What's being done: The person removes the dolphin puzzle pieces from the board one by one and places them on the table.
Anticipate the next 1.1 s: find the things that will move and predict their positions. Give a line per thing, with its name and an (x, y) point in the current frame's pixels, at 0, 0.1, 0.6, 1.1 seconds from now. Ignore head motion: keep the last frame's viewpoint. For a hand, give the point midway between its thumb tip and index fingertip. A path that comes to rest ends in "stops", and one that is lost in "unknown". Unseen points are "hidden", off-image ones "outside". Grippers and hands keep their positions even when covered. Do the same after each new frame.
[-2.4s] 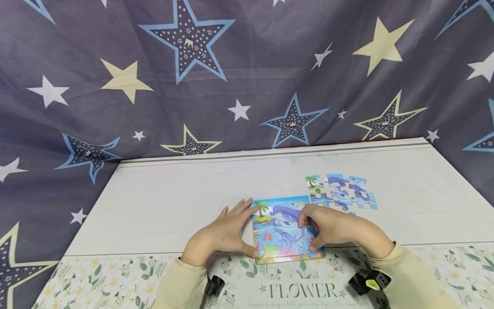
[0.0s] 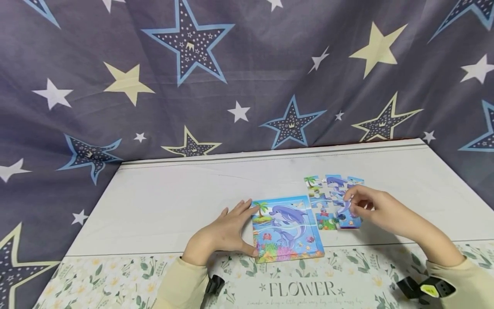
blue dolphin puzzle corner piece: (348, 217) (352, 216) (370, 218) (372, 220)
right hand: (341, 205) (345, 203) (361, 205) (360, 209)

